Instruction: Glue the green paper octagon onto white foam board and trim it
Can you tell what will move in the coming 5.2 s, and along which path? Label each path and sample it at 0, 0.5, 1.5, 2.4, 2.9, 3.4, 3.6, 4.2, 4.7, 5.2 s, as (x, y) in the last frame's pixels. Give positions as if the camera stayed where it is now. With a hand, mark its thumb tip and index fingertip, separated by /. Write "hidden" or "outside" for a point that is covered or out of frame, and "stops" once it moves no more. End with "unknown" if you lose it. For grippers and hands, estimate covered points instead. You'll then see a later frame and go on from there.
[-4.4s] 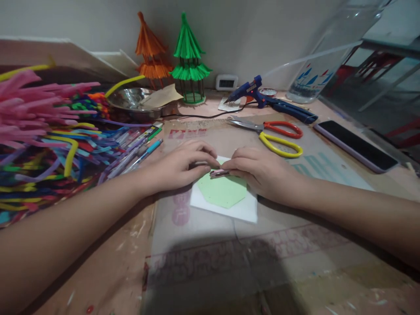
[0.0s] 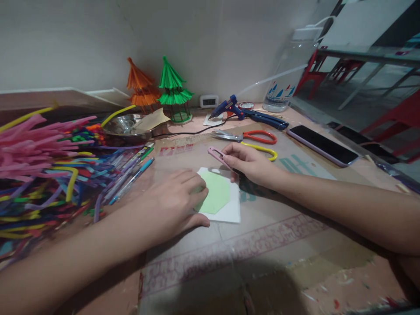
green paper octagon: (214, 192) (208, 190) stops
white foam board: (219, 195) (215, 194) (211, 192) stops
pink thread snips: (221, 158) (223, 170) (206, 183) (209, 198) (211, 205) (213, 192) (213, 196) (212, 177) (214, 190) (220, 184)
left hand: (208, 221)/(203, 199) (207, 221)/(209, 171) (197, 178)/(201, 180) stops
right hand: (219, 159)/(223, 159) (219, 160)/(218, 168) (214, 182)/(204, 183) (216, 198)/(211, 200) (216, 206)/(213, 209) (218, 192)/(214, 193) (219, 197)/(214, 198) (216, 179)/(212, 178) (218, 190)/(212, 192) (222, 184)/(216, 185)

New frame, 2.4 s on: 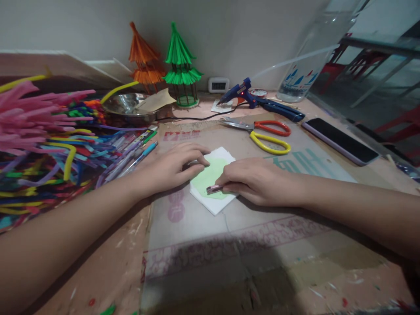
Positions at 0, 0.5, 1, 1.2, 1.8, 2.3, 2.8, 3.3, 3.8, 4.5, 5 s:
green paper octagon: (211, 178) (211, 179) (212, 177) (211, 178) (214, 181) (214, 178) (212, 178) (215, 180) (213, 179) (219, 181) (223, 179)
pink thread snips: (216, 188) (218, 195) (220, 183) (221, 186) (220, 167) (221, 180) (229, 174) (220, 170) (232, 190) (228, 151) (227, 151)
left hand: (203, 167)/(206, 168) (203, 167)/(206, 168) (204, 167)/(206, 169) (204, 168)/(206, 169) (204, 167)/(206, 169) (204, 167)/(206, 169) (203, 167)/(206, 169) (204, 167)/(206, 169) (204, 167)/(206, 169) (222, 205)/(220, 162) (228, 241)/(235, 182)
right hand: (224, 189)/(218, 191) (225, 197)/(220, 200) (226, 183)/(220, 184) (227, 187)/(220, 189) (225, 168)/(220, 167) (226, 181)/(219, 182) (232, 175)/(224, 175) (223, 169)/(219, 170) (233, 183)/(228, 186) (231, 151)/(231, 154) (230, 149)/(229, 152)

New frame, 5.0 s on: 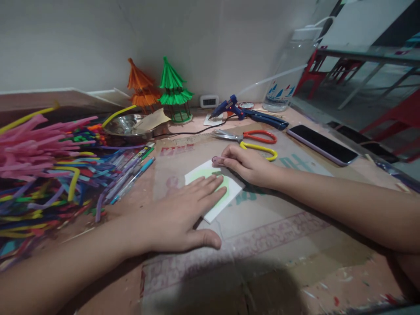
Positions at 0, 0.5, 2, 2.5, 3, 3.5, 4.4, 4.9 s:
green paper octagon: (216, 188) (211, 189) (206, 182) (208, 178) (206, 177) (206, 175) (200, 177) (197, 179)
white foam board: (216, 189) (216, 188) (212, 186) (212, 186) (212, 186) (211, 186) (202, 187) (197, 188)
pink thread snips: (219, 162) (221, 157) (225, 156) stops
blue hot glue gun: (227, 106) (227, 106) (227, 106) (227, 106) (229, 107) (229, 101) (246, 158) (240, 176)
left hand: (222, 248)/(228, 190) (206, 212)/(213, 182) (207, 205)/(210, 181) (200, 195)/(201, 192) (207, 195)/(200, 188) (203, 185)/(198, 190) (204, 183)/(196, 191) (191, 193)/(184, 199)
right hand: (220, 160)/(220, 162) (224, 157)/(223, 159) (268, 200)/(254, 220) (254, 126)/(250, 126) (238, 118)/(241, 107) (235, 114)/(236, 110) (246, 179)/(243, 179) (242, 202)/(246, 192)

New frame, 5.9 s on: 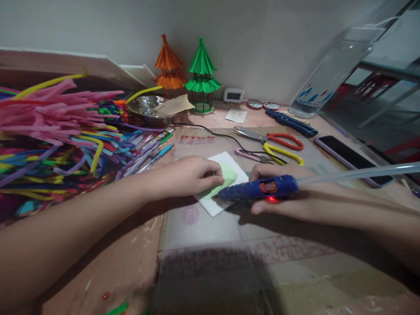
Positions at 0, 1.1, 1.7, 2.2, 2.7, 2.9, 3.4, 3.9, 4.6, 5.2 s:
blue hot glue gun: (259, 190) (264, 187) hidden hidden (286, 160) (290, 162) (281, 171) (287, 163) (315, 119) (288, 154)
left hand: (224, 180)/(215, 188) (225, 181)/(216, 189) (222, 181)/(215, 188) (222, 182)/(212, 189) (217, 185)/(206, 189) stops

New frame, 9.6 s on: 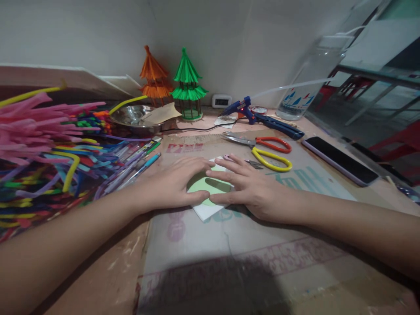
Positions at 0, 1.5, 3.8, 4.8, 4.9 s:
smartphone in purple case: (339, 160) (339, 160) (301, 181) (293, 171) (294, 172)
right hand: (229, 199)/(210, 202) (245, 174)/(228, 173) (312, 191)/(317, 144) (305, 194)/(302, 150) (305, 194)/(302, 150)

